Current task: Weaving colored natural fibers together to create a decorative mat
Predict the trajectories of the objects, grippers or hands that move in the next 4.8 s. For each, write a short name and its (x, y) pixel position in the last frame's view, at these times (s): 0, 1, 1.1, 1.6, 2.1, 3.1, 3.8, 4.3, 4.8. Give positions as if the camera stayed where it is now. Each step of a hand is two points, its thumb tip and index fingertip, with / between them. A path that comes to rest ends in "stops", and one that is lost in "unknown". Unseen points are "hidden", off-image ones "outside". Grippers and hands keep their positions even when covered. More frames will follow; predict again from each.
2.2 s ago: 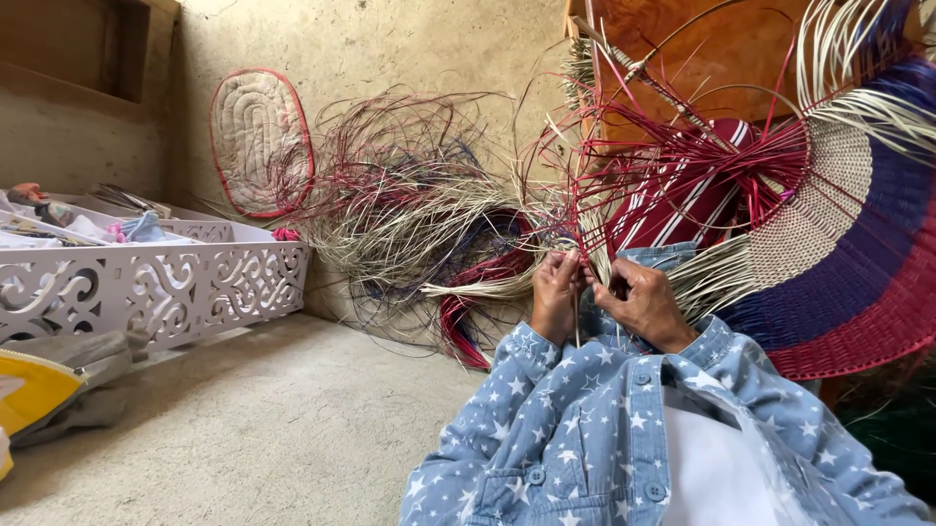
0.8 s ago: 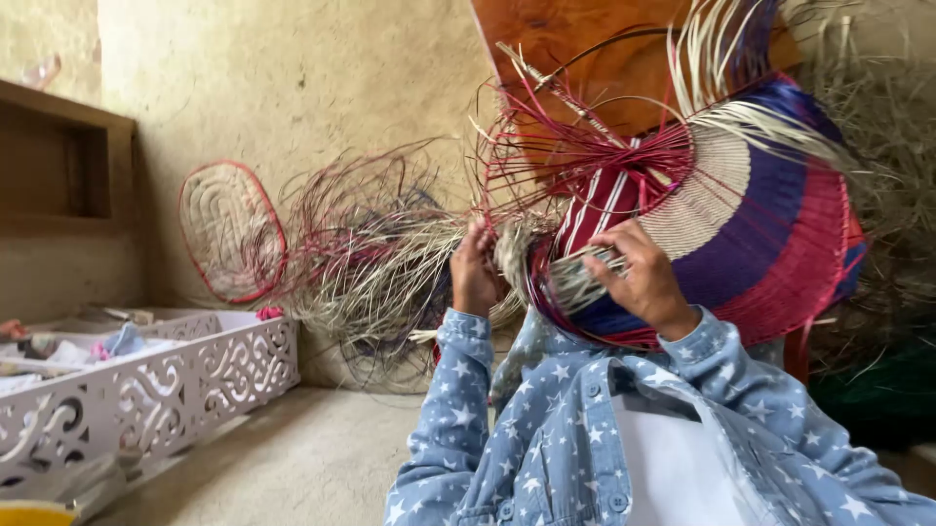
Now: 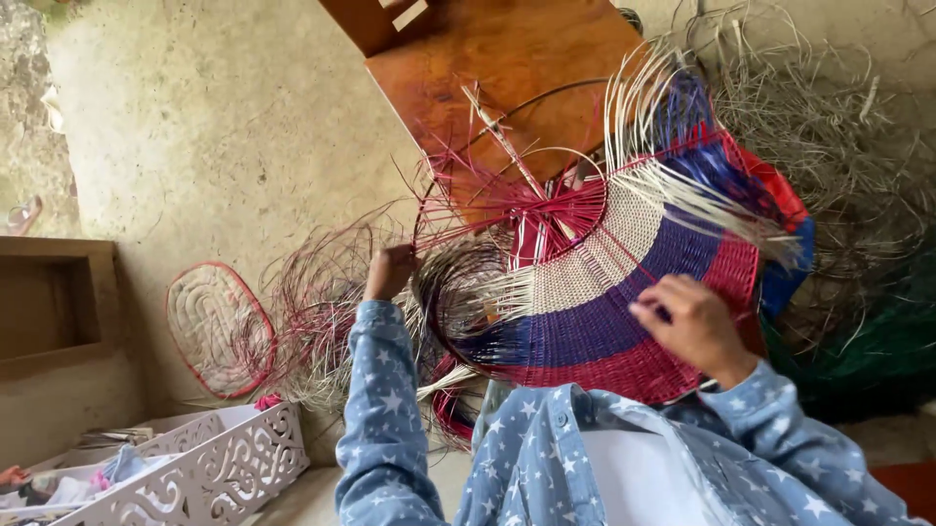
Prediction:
striped woven mat on a hoop: (592, 270) (604, 247) (603, 253) (605, 252) (605, 247) (609, 246) stops
bunch of cream weaving strands: (651, 168) (660, 133) (658, 135) (648, 121) (652, 115) (655, 108) (652, 121) (654, 98) (651, 106)
left hand: (417, 254)/(420, 251) (624, 181)/(624, 183) (625, 182)/(624, 184) (623, 181)/(622, 185) (624, 178)/(615, 150) (629, 177)/(628, 166) (625, 137)/(617, 137) (629, 172)/(625, 153) (625, 172)/(622, 165)
right hand: (636, 306)/(641, 302) (646, 169)/(642, 169) (637, 172)/(635, 171) (617, 134)/(619, 140) (632, 189)/(630, 184) (627, 177)/(631, 180) (635, 197)/(650, 204) (631, 127)/(622, 127) (625, 159)/(632, 161)

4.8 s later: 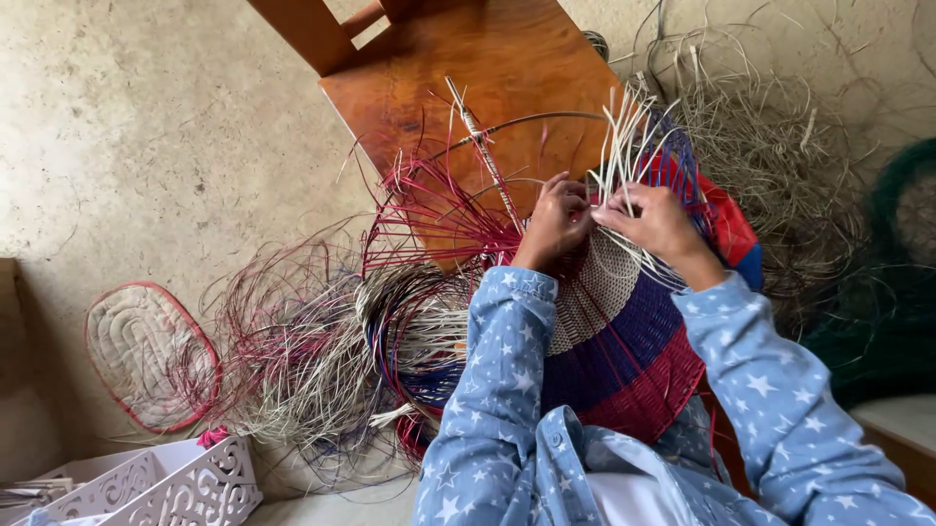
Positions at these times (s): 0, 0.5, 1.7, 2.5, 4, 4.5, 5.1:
right hand: (598, 217)/(605, 219) (607, 212)/(613, 218) (611, 213)/(620, 216) (615, 197)/(624, 201) (601, 225)/(607, 228) (609, 219)/(620, 223) (612, 211)/(616, 201)

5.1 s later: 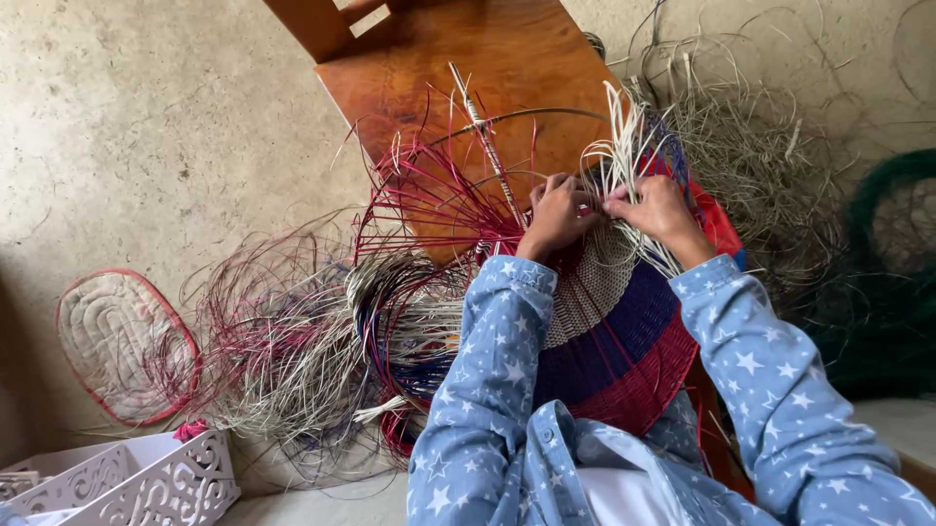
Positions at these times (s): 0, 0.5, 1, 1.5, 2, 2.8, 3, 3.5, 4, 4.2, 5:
bunch of cream weaving strands: (624, 161) (619, 162) (628, 156) (624, 168) (633, 161) (653, 163) (629, 166) (645, 164) (642, 169) (634, 164) (630, 178)
left hand: (600, 219)/(596, 208) (604, 224)/(596, 217) (606, 221)/(598, 211) (607, 222)/(599, 218) (608, 222)/(601, 218) (615, 218)/(605, 212) (611, 219)/(606, 210) (620, 219)/(609, 215) (612, 205)/(611, 204) (610, 205)/(611, 201) (618, 220)/(603, 218)
right hand: (607, 208)/(611, 197) (607, 224)/(633, 228) (613, 184)/(633, 194) (617, 238)/(641, 244) (622, 202)/(627, 209) (636, 197)/(655, 162) (619, 229)/(635, 224) (639, 213)/(645, 196) (622, 228)/(637, 225) (625, 232)/(644, 236) (627, 232)/(639, 241)

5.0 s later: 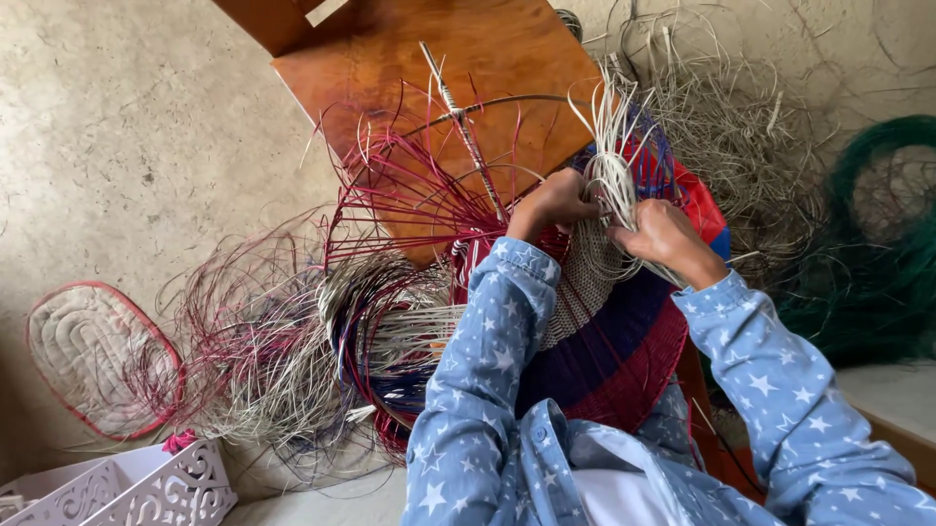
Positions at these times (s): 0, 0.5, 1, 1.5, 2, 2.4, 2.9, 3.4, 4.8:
bunch of cream weaving strands: (614, 172) (650, 141) (617, 162) (637, 150) (618, 166) (637, 152) (626, 153) (626, 162) (645, 160)
left hand: (603, 216)/(588, 213) (605, 214)/(599, 204) (607, 215)/(593, 209) (613, 218)/(599, 208) (611, 215)/(587, 209) (610, 214)/(598, 210) (618, 220)/(593, 208) (612, 207)/(589, 200) (623, 192)/(603, 177)
right hand: (613, 229)/(625, 237) (621, 158)/(635, 159) (612, 222)/(631, 227) (616, 191)/(628, 193) (612, 221)/(629, 228) (612, 185)/(623, 193) (615, 194)/(620, 207) (612, 208)/(621, 206) (626, 221)/(641, 219)

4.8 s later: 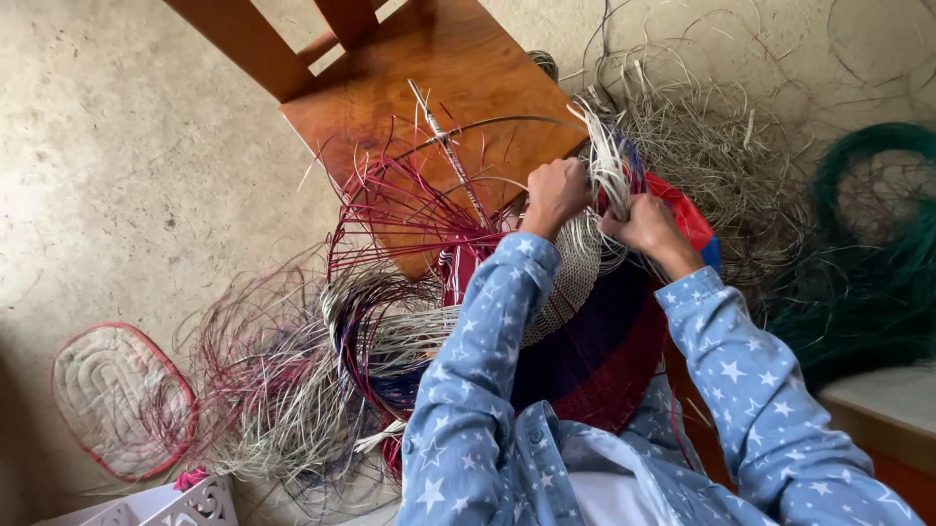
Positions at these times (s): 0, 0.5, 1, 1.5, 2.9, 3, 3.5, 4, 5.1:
bunch of cream weaving strands: (610, 168) (611, 162) (613, 168) (623, 159) (621, 160) (601, 185) (617, 164) (613, 164) (630, 177)
left hand: (594, 199)/(576, 187) (596, 227)/(583, 226) (600, 214)/(585, 214) (603, 218)/(584, 213) (596, 209)/(584, 208) (598, 207)/(576, 206) (603, 217)/(579, 208) (602, 212)/(588, 210) (599, 204)/(575, 196)
right hand: (598, 223)/(614, 222) (606, 197)/(610, 211) (596, 204)/(606, 199) (600, 185)/(613, 204) (604, 197)/(613, 196) (593, 235)/(600, 231) (604, 212)/(630, 215) (602, 202)/(611, 199) (652, 225)/(612, 200)

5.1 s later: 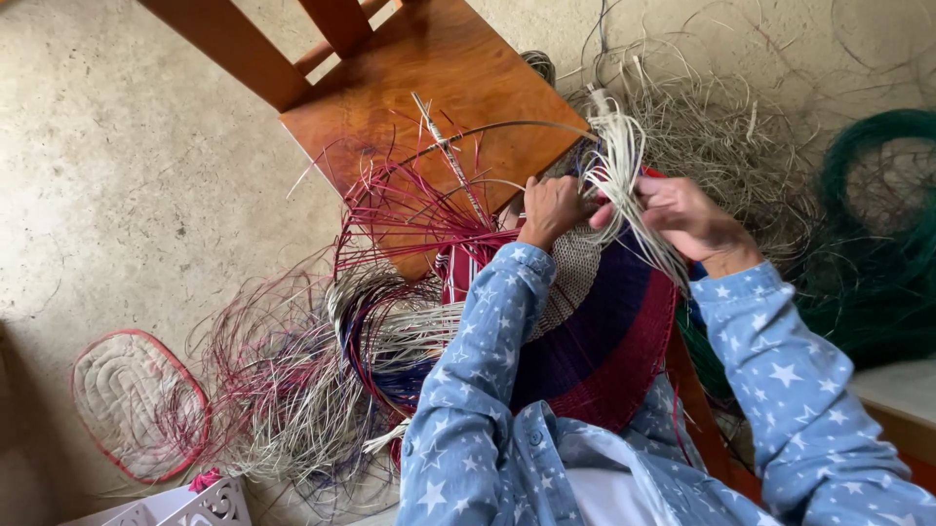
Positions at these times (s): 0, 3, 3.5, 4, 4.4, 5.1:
striped woven mat on a hoop: (567, 292) (550, 280) (552, 285) (545, 298) stops
bunch of cream weaving strands: (622, 175) hidden hidden (591, 292) (590, 240) hidden
left hand: (597, 203)/(573, 195) (537, 201)/(522, 192) (554, 209)/(539, 212) stops

